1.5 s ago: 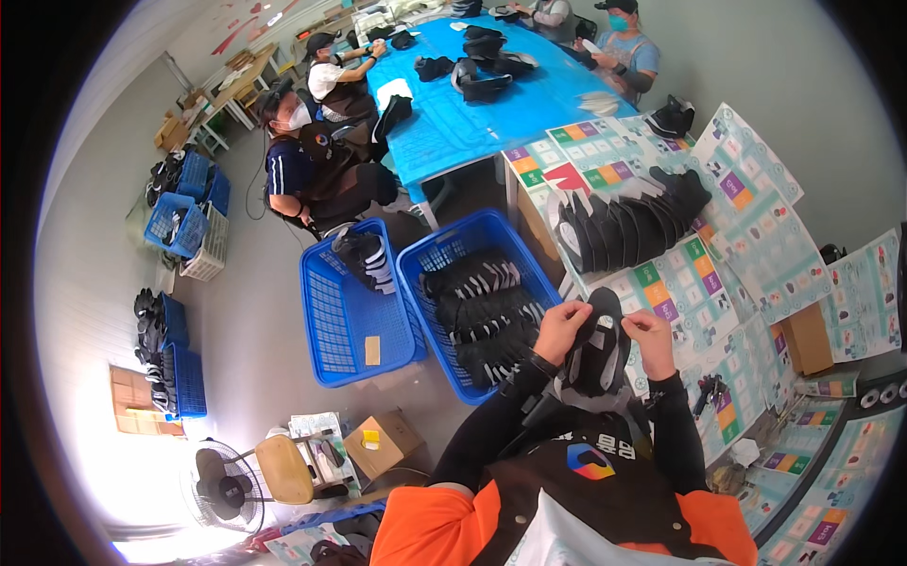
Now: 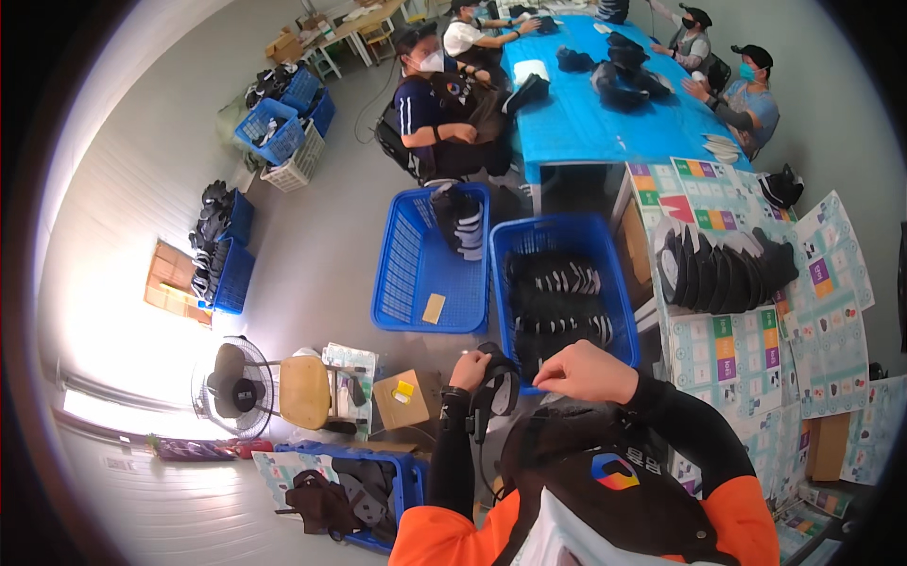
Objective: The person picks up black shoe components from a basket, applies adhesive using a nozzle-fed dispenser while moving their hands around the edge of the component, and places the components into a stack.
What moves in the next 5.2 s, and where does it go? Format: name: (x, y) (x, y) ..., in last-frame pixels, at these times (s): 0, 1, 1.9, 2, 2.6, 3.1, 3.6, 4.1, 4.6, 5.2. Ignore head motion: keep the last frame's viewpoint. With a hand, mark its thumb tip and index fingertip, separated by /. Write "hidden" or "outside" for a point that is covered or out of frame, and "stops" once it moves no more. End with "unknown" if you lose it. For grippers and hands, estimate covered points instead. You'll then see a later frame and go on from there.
black shoe upper with grey lining: (495, 386) (545, 364) (698, 371) (699, 369) (749, 384) (772, 377) (748, 399) stops
glue spray gun with hose: (737, 455) (737, 455) (737, 455) (737, 455) (737, 452) (742, 462) (743, 427) (740, 425) (740, 417) (731, 417)
left hand: (489, 355)/(485, 361) (541, 335)/(537, 340) (693, 351)/(708, 305) (688, 348)/(701, 301) (754, 365)/(754, 357) (774, 359)/(780, 354) (754, 384)/(759, 382) (751, 381)/(758, 380) (748, 380)/(757, 377) (755, 383)/(759, 378)
right hand: (542, 395)/(538, 370) (612, 368)/(615, 341) (728, 403)/(735, 397) (729, 406)/(735, 401) (711, 458)/(727, 460) (726, 466)/(729, 465) (725, 434)/(723, 430) (723, 431)/(720, 429) (724, 426)/(722, 423) (714, 428)/(713, 422)

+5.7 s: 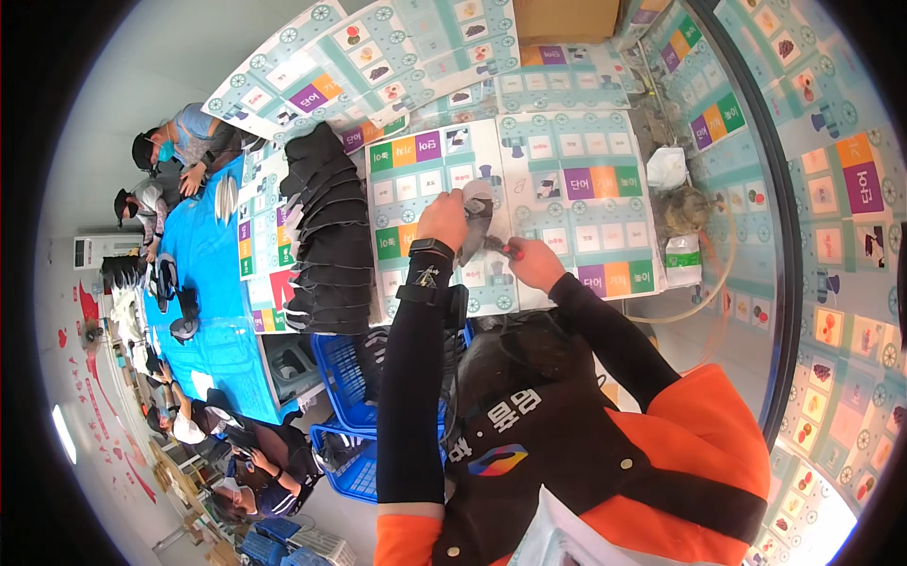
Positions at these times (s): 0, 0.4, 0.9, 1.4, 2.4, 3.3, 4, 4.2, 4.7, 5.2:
black shoe upper with grey lining: (475, 216) (474, 222) (445, 236) (200, 336) hidden hidden hidden hidden hidden hidden
glue spray gun with hose: (499, 246) (509, 240) (491, 265) (553, 215) (559, 215) (559, 215) (559, 215) (559, 215) (557, 207) (555, 217)
black shoe upper with grey lining: (330, 321) (330, 321) (330, 321) (330, 321) (322, 325) (377, 374) (426, 337) (428, 330) (434, 282) (452, 237)
left hand: (453, 211)/(454, 203) (456, 217)/(456, 208) (424, 235)/(421, 224) (231, 386)/(226, 379) (344, 328)/(341, 317) (358, 365)/(349, 366) (394, 304)/(408, 304) (393, 303)/(392, 288) (401, 282)/(395, 269) (433, 255)/(424, 237)
right hand: (513, 256)/(512, 252) (521, 257)/(521, 253) (507, 277)/(501, 262) (559, 216)/(557, 200) (507, 260)/(499, 252) (376, 346)/(362, 332) (427, 297)/(420, 283) (431, 295)/(407, 283) (532, 247)/(534, 223) (561, 238)/(557, 228)

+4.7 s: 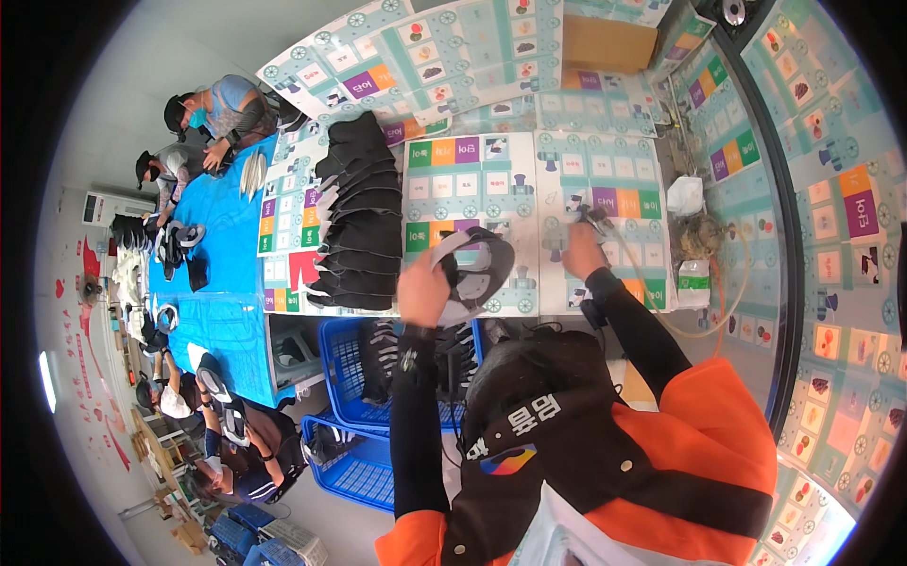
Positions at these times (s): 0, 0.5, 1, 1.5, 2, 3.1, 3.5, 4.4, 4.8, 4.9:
glue spray gun with hose: (590, 218) (587, 228) (533, 254) (531, 254) (532, 249) (536, 250) (541, 253) (594, 230) (585, 222) (585, 222)
black shoe upper with grey lining: (472, 269) (496, 229) (506, 235) (508, 235) (503, 238) (508, 229) (509, 235) (157, 270) hidden hidden
left hand: (439, 265)/(433, 253) (473, 244)/(466, 226) (490, 230)/(483, 225) (490, 234)/(484, 229) (485, 244)/(479, 233) (497, 224)/(490, 223) (494, 232)/(488, 227) (250, 340)/(239, 342) (365, 300)/(363, 286) (363, 299)/(362, 289)
right hand: (561, 253)/(566, 231) (590, 249)/(586, 239) (546, 265)/(544, 264) (542, 260)/(539, 259) (537, 262)/(537, 259) (546, 265)/(547, 259) (550, 270)/(550, 265) (594, 232)/(589, 219) (563, 256)/(558, 248) (555, 259)/(549, 252)

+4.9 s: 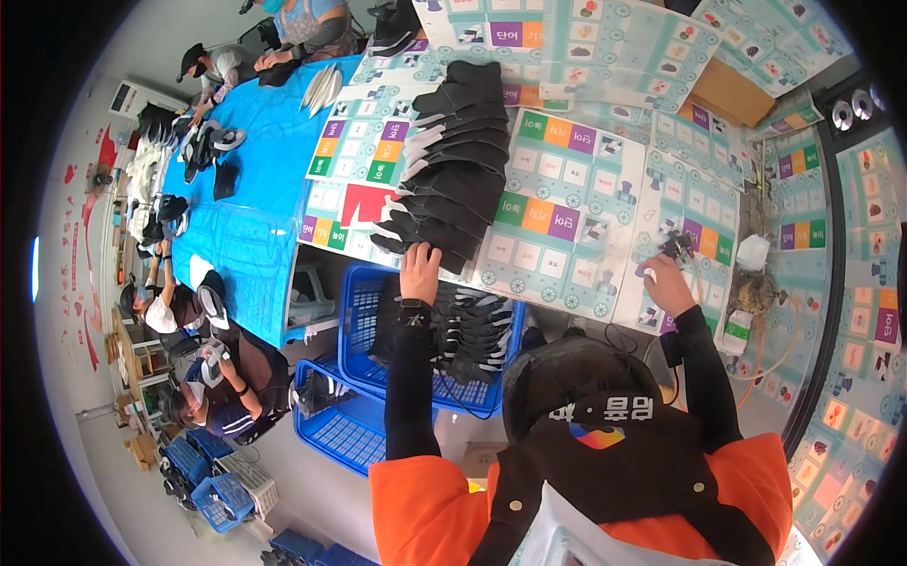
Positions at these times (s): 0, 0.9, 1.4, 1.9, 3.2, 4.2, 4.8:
glue spray gun with hose: (676, 248) (676, 248) (676, 248) (676, 248) (636, 271) (640, 267) (639, 282)
black shoe upper with grey lining: (422, 250) (441, 310) (552, 309) (562, 310) (632, 247) stops
left hand: (433, 261)/(436, 250) (418, 315)/(411, 308) (524, 294)/(522, 284) (522, 262)/(533, 265) (616, 234)/(599, 234) (606, 245)/(595, 241) (608, 244)/(596, 238)
right hand: (647, 277)/(643, 270) (480, 283)/(472, 264) (568, 276)/(570, 274) (566, 280)/(560, 258) (635, 284)/(628, 283) (637, 274)/(633, 274) (634, 290)/(627, 287)

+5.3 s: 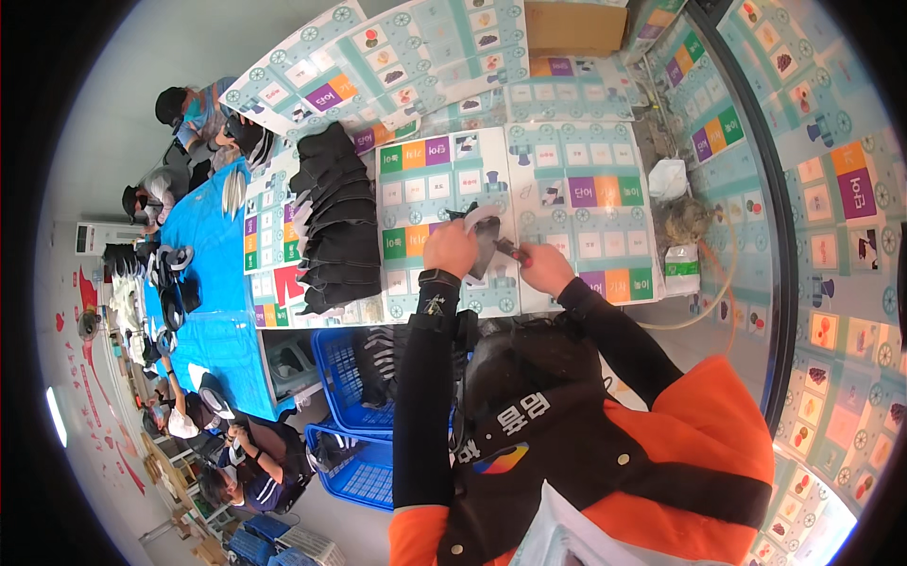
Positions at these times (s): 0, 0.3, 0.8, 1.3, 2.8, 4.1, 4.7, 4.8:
glue spray gun with hose: (510, 249) (520, 240) (558, 233) (552, 218) (541, 227) (567, 210) (516, 257) (510, 257)
black shoe upper with grey lining: (480, 238) (482, 236) (457, 267) (138, 291) hidden hidden hidden hidden
black shoe upper with grey lining: (340, 296) (340, 296) (340, 296) (340, 296) (418, 312) (450, 253) (477, 239) (478, 240)
left hand: (472, 228)/(460, 229) (471, 230)/(460, 230) (425, 282)/(421, 281) (279, 324)/(262, 316) (403, 330)/(395, 312) (421, 256)/(413, 261) (460, 233)/(454, 232) (463, 231)/(458, 229)
right hand: (525, 261)/(523, 257) (533, 255)/(530, 250) (562, 244)/(562, 233) (555, 237)/(545, 225) (438, 306)/(436, 293) (542, 245)/(549, 219) (526, 272)/(523, 269) (524, 269)/(523, 267)

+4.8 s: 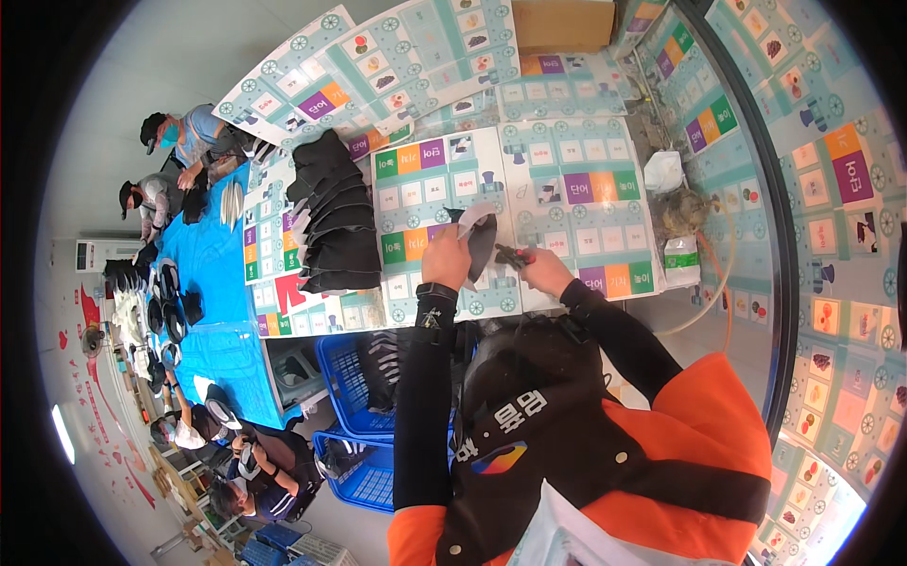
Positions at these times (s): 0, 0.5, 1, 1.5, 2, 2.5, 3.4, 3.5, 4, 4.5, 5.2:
glue spray gun with hose: (510, 258) (508, 253) (500, 258) (503, 264) (503, 258) (514, 247) (556, 219) (545, 227) (530, 230) hidden hidden
black shoe upper with grey lining: (478, 242) (475, 246) (473, 248) (472, 247) (481, 239) (479, 239) (135, 331) hidden hidden hidden hidden
black shoe upper with grey lining: (340, 282) (340, 282) (340, 282) (340, 282) (340, 282) (340, 282) (340, 282) (340, 282) (332, 284) (340, 319) (339, 325)
left hand: (462, 234)/(457, 233) (457, 244)/(451, 240) (452, 257)/(445, 252) (451, 260)/(443, 249) (465, 240)/(458, 236) (465, 239)/(458, 233) (303, 320)/(280, 306) (336, 309)/(316, 289) (349, 284)/(347, 279) (340, 300)/(333, 298) (319, 374)/(307, 376)
right hand: (524, 269)/(523, 268) (518, 262)/(517, 263) (511, 263)/(512, 264) (512, 275)/(513, 277) (519, 264)/(517, 260) (526, 260)/(526, 257) (558, 227)/(553, 218) (548, 237)/(542, 230) (467, 267)/(460, 263) (385, 268)/(365, 238) (377, 253)/(342, 236)

